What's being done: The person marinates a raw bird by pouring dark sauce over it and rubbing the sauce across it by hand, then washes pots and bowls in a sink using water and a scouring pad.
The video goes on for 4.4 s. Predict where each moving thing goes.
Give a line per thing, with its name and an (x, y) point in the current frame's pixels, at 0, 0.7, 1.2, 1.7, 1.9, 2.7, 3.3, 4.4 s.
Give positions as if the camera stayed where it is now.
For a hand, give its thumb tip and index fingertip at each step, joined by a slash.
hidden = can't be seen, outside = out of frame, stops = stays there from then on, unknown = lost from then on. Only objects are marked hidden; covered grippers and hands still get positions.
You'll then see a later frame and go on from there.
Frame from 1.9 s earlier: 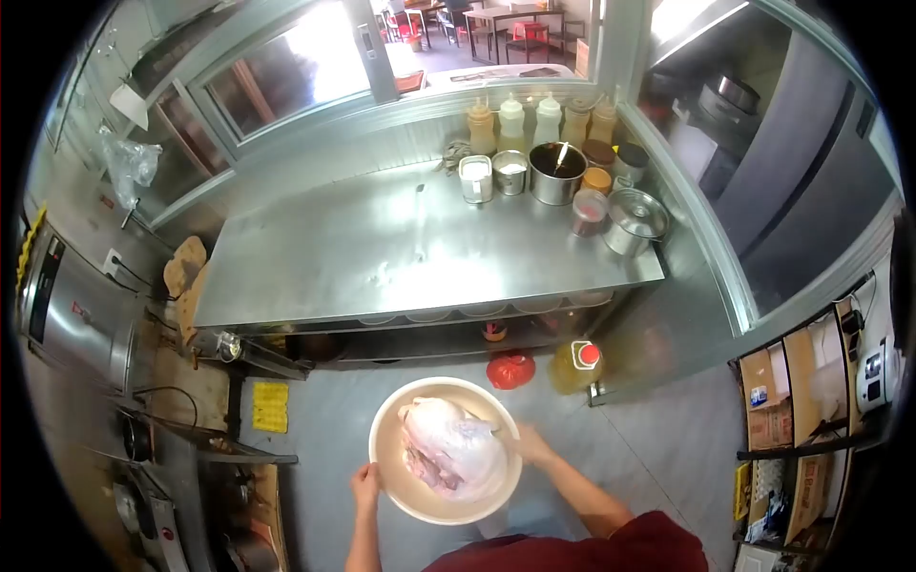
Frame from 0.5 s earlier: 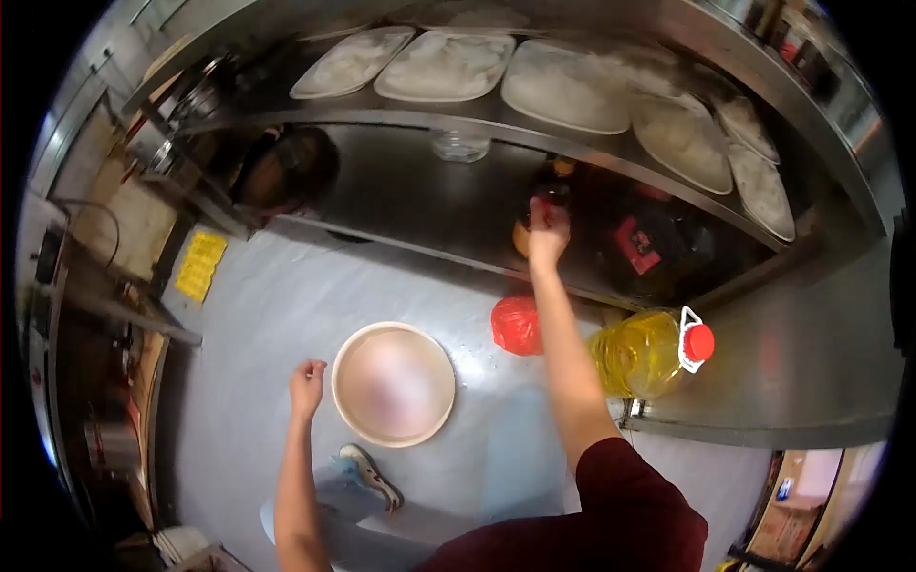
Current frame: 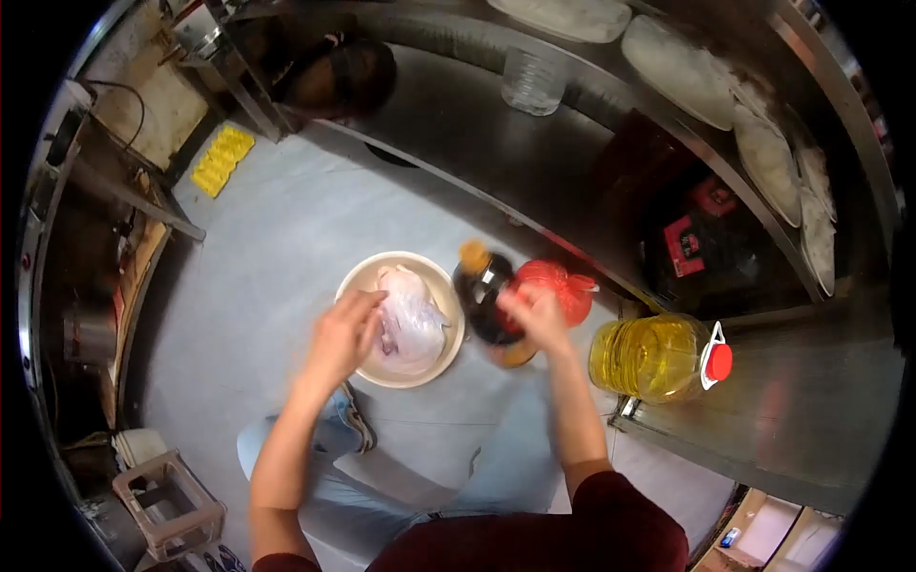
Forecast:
dark sauce bottle with red handle: (495, 303) (488, 345) (478, 356) (486, 342) (487, 345) (491, 342) (467, 307) (480, 292)
small yellow bottle cap: (472, 255) (430, 337) (414, 337) (307, 291) (298, 296) (256, 299) (235, 308) (241, 300)
left hand: (379, 315)/(379, 294) (434, 348)/(426, 326) (416, 342)/(406, 340) (301, 284)/(312, 288) (289, 288)/(300, 290) (253, 290)/(268, 287) (237, 295)/(252, 291) (254, 291)/(265, 288)
right hand: (499, 297)/(504, 311) (455, 372)/(472, 368) (451, 373)/(470, 371) (457, 350)/(479, 354) (452, 351)/(475, 351) (445, 350)/(467, 346) (418, 327)/(441, 318) (422, 310)/(446, 302)

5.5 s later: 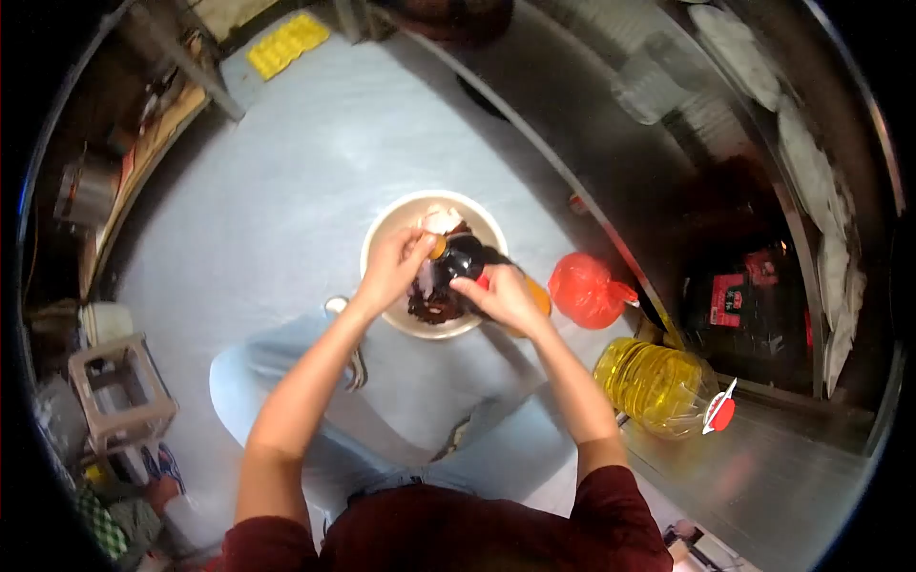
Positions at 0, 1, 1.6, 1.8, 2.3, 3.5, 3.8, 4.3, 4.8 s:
dark sauce bottle with red handle: (490, 279) (652, 251) (712, 244) stops
small yellow bottle cap: (434, 246) (722, 208) (753, 223) stops
left hand: (432, 242)/(427, 239) (473, 233)/(475, 230) (469, 295)/(445, 261) (456, 248)/(455, 222) (443, 283)/(418, 266) (460, 280)/(440, 255) (454, 273)/(442, 246) (433, 282)/(428, 262) (428, 251)/(427, 228)
right hand: (458, 284)/(476, 289) (678, 236)/(667, 256) (583, 258)/(599, 247) (445, 242)/(453, 223) (455, 268)/(473, 263) (473, 264)/(467, 260) (466, 253)/(476, 250) (468, 257)/(481, 257) (434, 274)/(483, 256)

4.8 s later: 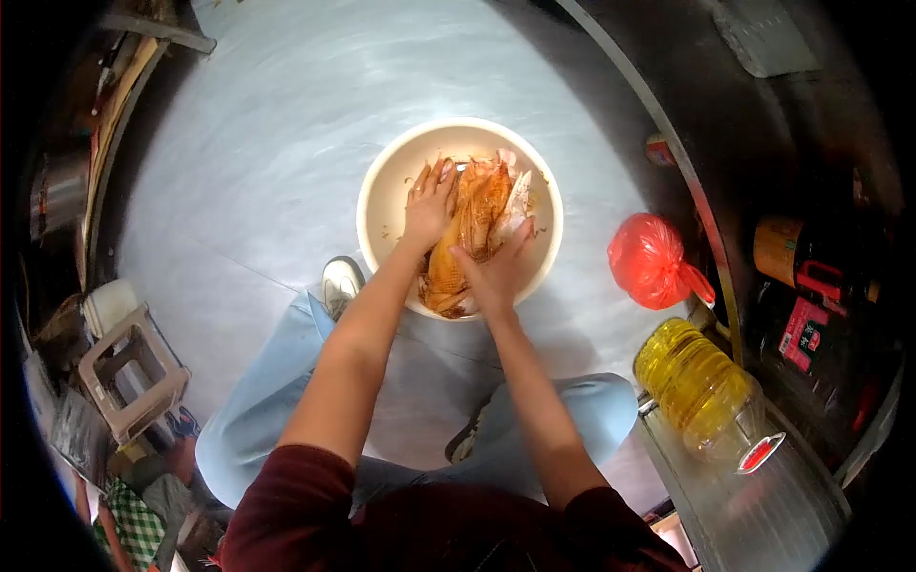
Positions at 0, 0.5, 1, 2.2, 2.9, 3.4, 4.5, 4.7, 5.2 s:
whole raw bird: (471, 230) (469, 234) (453, 227) (451, 223) (450, 223) (463, 222) (463, 230) stops
left hand: (455, 200)/(453, 169) (445, 212)/(441, 222) (437, 204)/(418, 180) (486, 223)/(475, 204) (438, 219)/(418, 202) (501, 234)/(495, 212) (477, 213)/(471, 176) (474, 170)/(467, 145) (440, 218)/(426, 194)
right hand: (462, 244)/(533, 220) (495, 227)/(496, 220) (451, 205)/(474, 177) (521, 215)/(513, 201) (478, 211)/(484, 197) (534, 223)/(517, 211) (476, 192)/(509, 170) (487, 171)/(496, 153) (476, 168)/(478, 152)

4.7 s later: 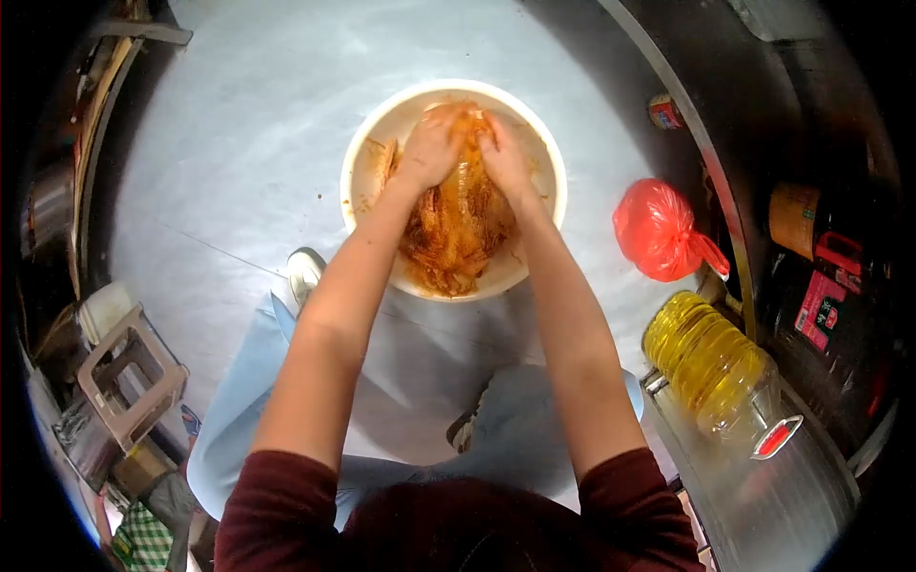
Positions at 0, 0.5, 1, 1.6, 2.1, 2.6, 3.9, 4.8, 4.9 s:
cream plastic basin: (454, 190) (454, 190) (454, 190) (445, 192) (447, 192) (70, 365) hidden hidden hidden
whole raw bird: (457, 200) (458, 200) (460, 198) (442, 204) (435, 204) (62, 380) hidden hidden hidden
left hand: (463, 133)/(455, 107) (428, 187)/(412, 162) (431, 227)/(397, 213) (388, 229)/(362, 197) (316, 214)/(317, 224) (54, 386)/(66, 384) (169, 407)/(180, 410) (182, 366)/(202, 376) (186, 371)/(206, 379)
right hand: (477, 133)/(487, 115) (466, 131)/(467, 114) (506, 212)/(497, 214) (526, 164)/(537, 137) (523, 207)/(524, 204) (67, 425)/(84, 383) unknown

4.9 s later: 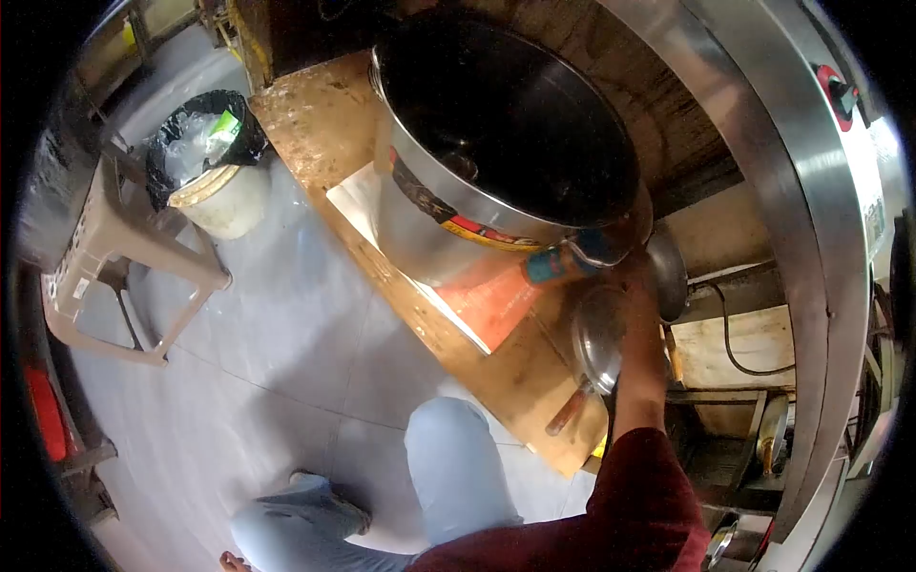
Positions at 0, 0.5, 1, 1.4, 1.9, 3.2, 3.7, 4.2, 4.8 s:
right hand: (646, 244)/(641, 240) (587, 333)/(581, 335) unknown

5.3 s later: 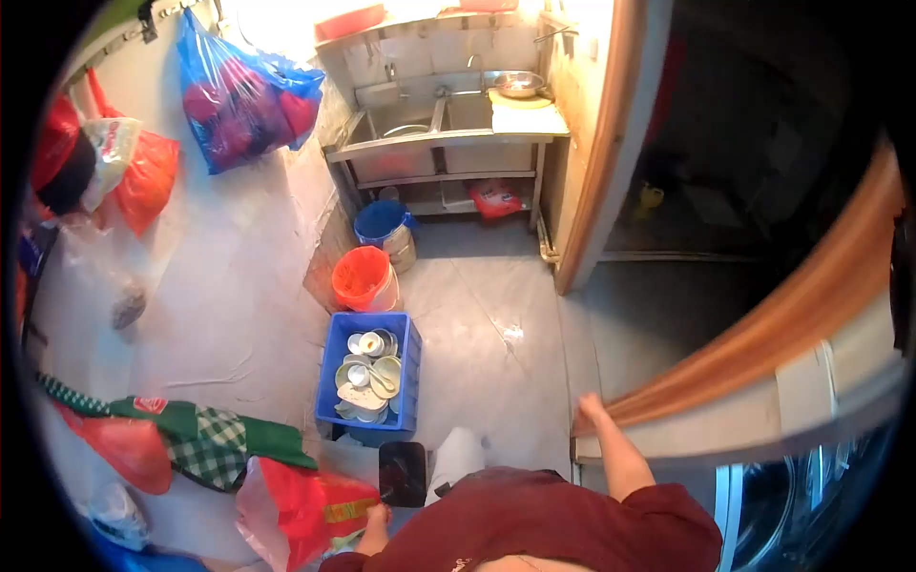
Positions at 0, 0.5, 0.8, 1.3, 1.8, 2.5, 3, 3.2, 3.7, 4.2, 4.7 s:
steel wool scouring pad: hidden (441, 93) (441, 93) (441, 93) (441, 93) (427, 93) (422, 144) (428, 154) (410, 156) (411, 145) (380, 115)
saucepan with wooden handle: hidden (411, 140) (411, 140) (411, 140) (411, 140) (411, 140) (411, 140) (411, 140) (412, 145) (396, 127) (386, 117)
left hand: (389, 498)/(391, 503) (383, 258)/(386, 264) (406, 156)/(410, 160) (387, 114)/(390, 116) (415, 152)/(415, 148) (390, 116)/(395, 118) (394, 133)/(394, 132) (396, 142)/(393, 141) (402, 148)/(401, 151) (390, 133)/(386, 134) (392, 124)/(391, 126)
right hand: (579, 400)/(576, 403) (551, 289)/(551, 293) (559, 252)/(558, 255) (474, 108)/(473, 111) (442, 85)/(444, 83) (429, 95)/(427, 91) (419, 146)/(419, 147) (421, 156)/(421, 157) (406, 153)/(405, 158) (412, 142)/(410, 146) (384, 114)/(381, 114)

